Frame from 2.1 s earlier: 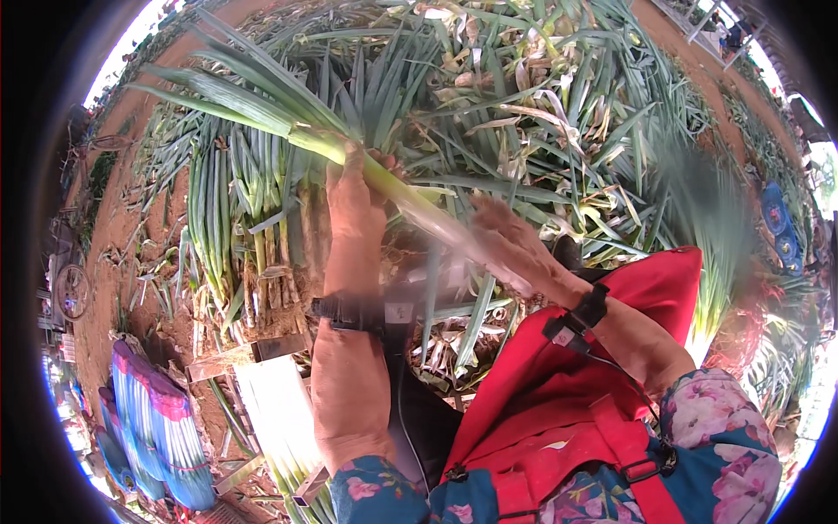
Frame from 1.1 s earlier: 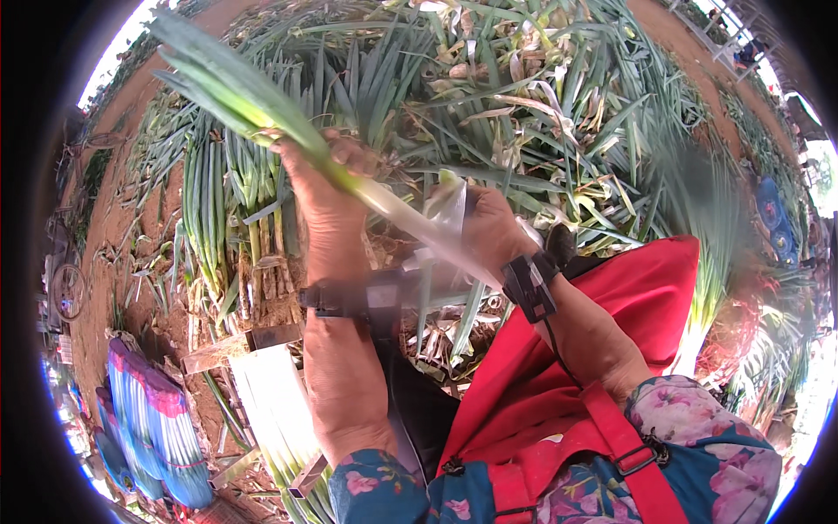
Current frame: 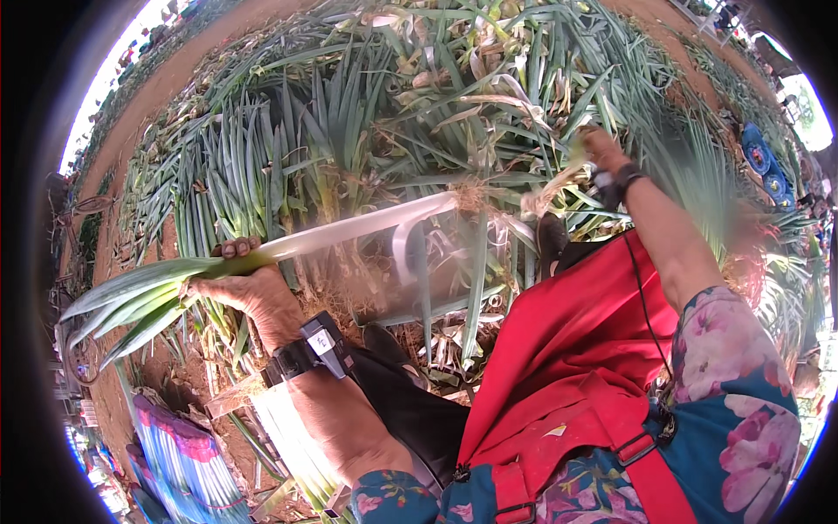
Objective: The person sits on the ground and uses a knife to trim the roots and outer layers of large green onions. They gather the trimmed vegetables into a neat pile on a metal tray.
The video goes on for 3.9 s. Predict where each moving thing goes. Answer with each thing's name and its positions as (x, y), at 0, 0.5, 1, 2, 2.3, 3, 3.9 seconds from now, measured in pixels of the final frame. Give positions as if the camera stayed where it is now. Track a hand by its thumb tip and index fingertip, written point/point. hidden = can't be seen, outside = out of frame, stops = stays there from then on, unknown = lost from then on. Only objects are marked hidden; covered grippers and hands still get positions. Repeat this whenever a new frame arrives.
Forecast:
large green onion: (281, 249) (278, 251) (266, 269) (311, 187) (317, 209) (365, 177) (383, 157)
thin white onion skin strip: (401, 246) (401, 246) (539, 231) hidden hidden hidden hidden
left hand: (180, 297)/(218, 255) (186, 293)/(218, 255) (182, 295)/(217, 269) (302, 207)/(291, 203) (270, 224)/(253, 229) (300, 237)/(281, 242) (413, 333)/(409, 318)
right hand: (574, 144)/(573, 137) (406, 227)/(381, 231) (563, 210)/(581, 230) (397, 212)/(403, 190) (432, 214)/(438, 194) (483, 195)/(490, 170) (489, 189)/(502, 168)

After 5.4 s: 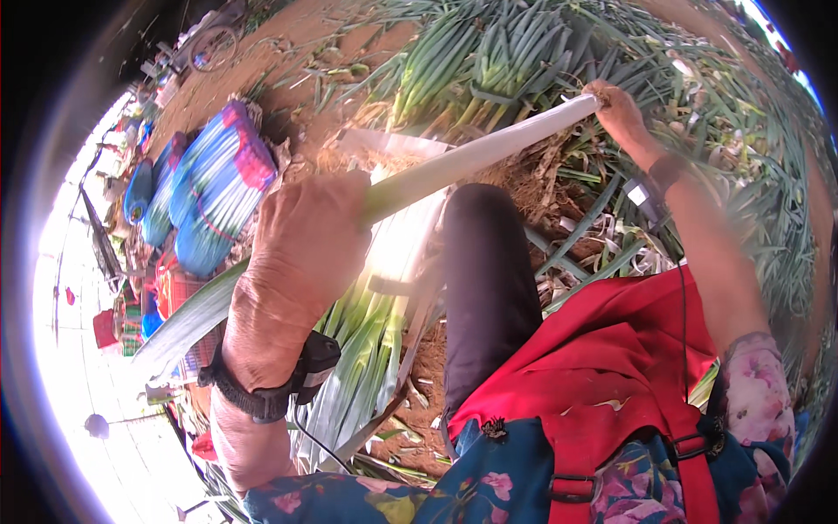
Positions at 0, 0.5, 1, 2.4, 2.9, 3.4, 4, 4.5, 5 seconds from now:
large green onion: (399, 191) (207, 254) (295, 262) (333, 259) (337, 263) (343, 257) (340, 261) (344, 260) (337, 276)
left hand: (347, 212)/(350, 206) (190, 298)/(184, 286) (298, 283)/(284, 276) (337, 266)/(322, 268) (340, 265)/(326, 270) (339, 261)/(329, 271) (336, 259)/(328, 266) (340, 257)/(332, 263) (329, 288)/(321, 290)
right hand: (592, 99)/(586, 93) (710, 123)/(706, 121) (674, 147)/(674, 138) (381, 218)/(374, 215) (382, 223)/(369, 212) (383, 225)/(369, 210) (384, 200)/(365, 185) (390, 200)/(364, 186) (395, 199)/(367, 187)

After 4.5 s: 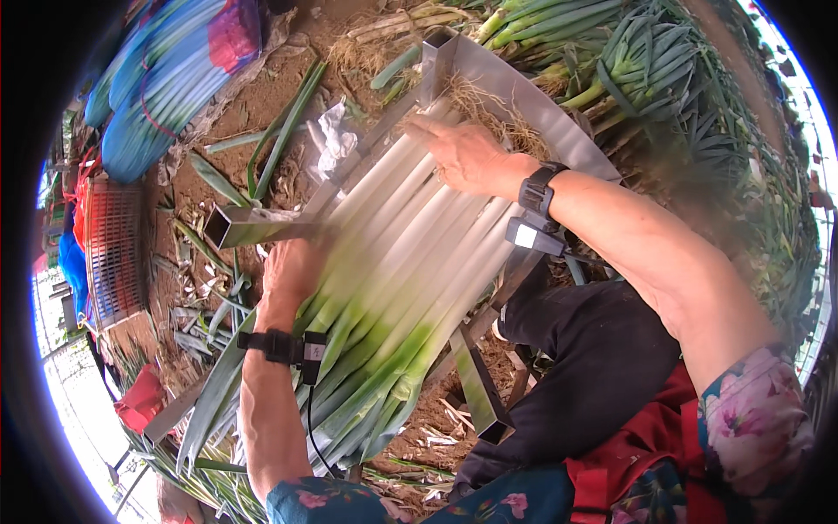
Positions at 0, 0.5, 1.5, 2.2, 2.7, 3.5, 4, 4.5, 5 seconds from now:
large green onion: (334, 225) (318, 249) (324, 248) (317, 241) (284, 254) hidden hidden hidden hidden
left hand: (334, 232)/(314, 227) (306, 276)/(292, 275) (316, 271)/(299, 270) (311, 268)/(297, 242) (244, 323)/(222, 302) (204, 328)/(198, 310) (777, 199)/(743, 62) (751, 206)/(739, 179) (744, 198)/(726, 169)
right hand: (440, 163)/(408, 125) (447, 163)/(410, 128) (453, 153)/(414, 126) (572, 102)/(534, 82) (631, 355)/(630, 349) (641, 339)/(637, 339) (578, 284)/(576, 280) (616, 220)/(606, 213) (644, 175)/(626, 178)

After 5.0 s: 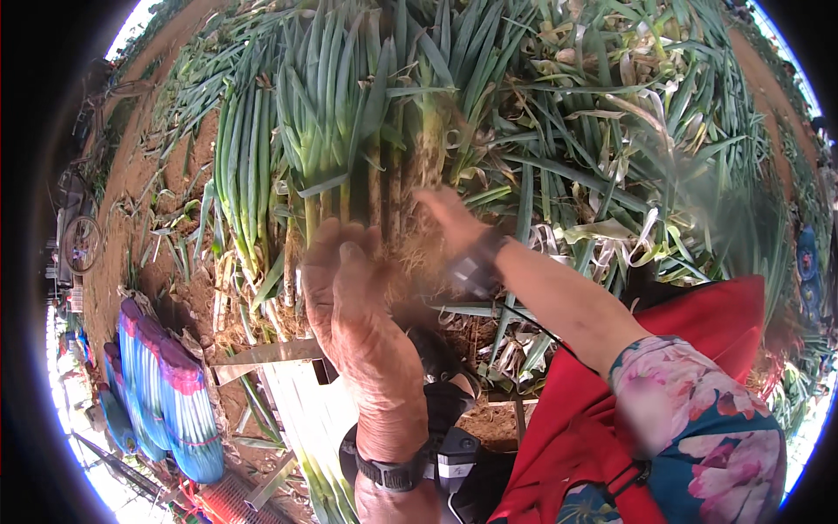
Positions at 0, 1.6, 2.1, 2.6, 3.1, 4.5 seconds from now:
large green onion: (427, 147) (587, 189) (536, 190) (439, 158) (500, 202) (660, 224)
left hand: (347, 251)/(332, 221) (605, 181)/(582, 131) (536, 173)/(520, 143) (456, 148)/(414, 114) (496, 208)/(459, 155) (611, 227)/(620, 206)
right hand: (414, 193)/(420, 199) (611, 201)/(592, 173) (618, 212)/(594, 198) (581, 316)/(580, 304) (581, 299)/(585, 299) (750, 174)/(711, 154)

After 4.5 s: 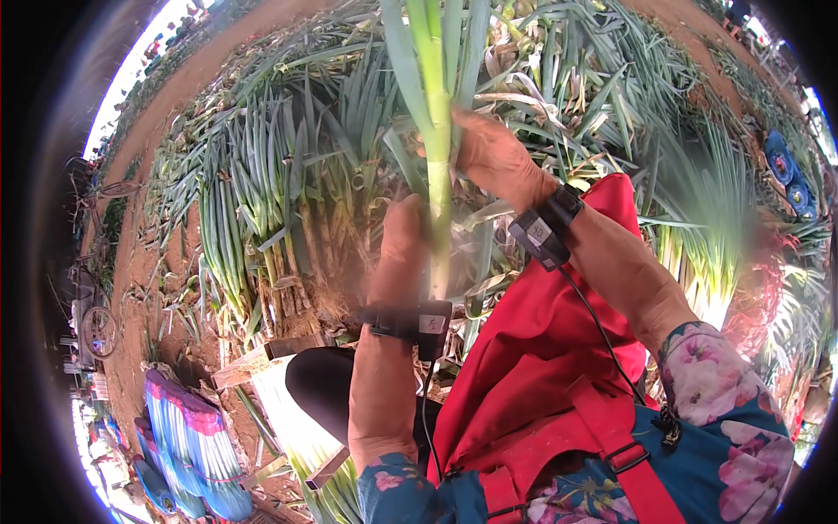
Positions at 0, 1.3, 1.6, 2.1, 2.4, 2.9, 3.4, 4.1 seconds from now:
large green onion: (439, 177) (438, 159) (362, 216) (364, 216) (371, 221) (376, 223) (364, 229) (266, 274)
long green onion leaf: hidden hidden hidden hidden hidden hidden (272, 172) (475, 165)
left hand: (421, 198)/(434, 181) (431, 157)/(404, 143) (341, 205)/(334, 184) (350, 198)/(345, 188) (356, 202)/(351, 190) (352, 209)/(352, 183) (297, 209)/(351, 191) (195, 272)/(219, 242)
right hand: (458, 92)/(426, 106) (459, 131)/(436, 131) (416, 202)/(394, 205) (387, 225)/(373, 221) (389, 228)/(373, 219) (399, 225)/(384, 233) (372, 252)/(372, 257) (531, 189)/(538, 171)

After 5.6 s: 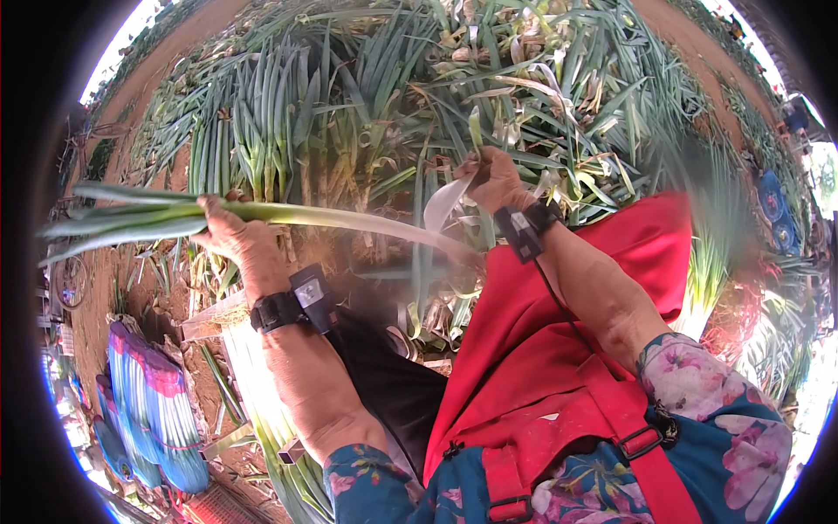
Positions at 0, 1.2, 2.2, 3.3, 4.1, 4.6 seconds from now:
large green onion: (268, 212) (244, 242) (248, 254) (310, 209) (151, 402) (270, 454)
white-green onion peel: (452, 194) (508, 145) (508, 145) hidden hidden hidden
left hand: (212, 187)/(194, 208) (176, 249)/(187, 242) (212, 254)/(207, 247) (362, 248)/(345, 219) (164, 424)/(140, 411) (282, 467)/(277, 458)
right hand: (479, 142)/(476, 148) (448, 209)/(429, 212) (623, 278)/(597, 270) (439, 148)/(398, 165) (510, 90)/(502, 86) (504, 147)/(500, 141)

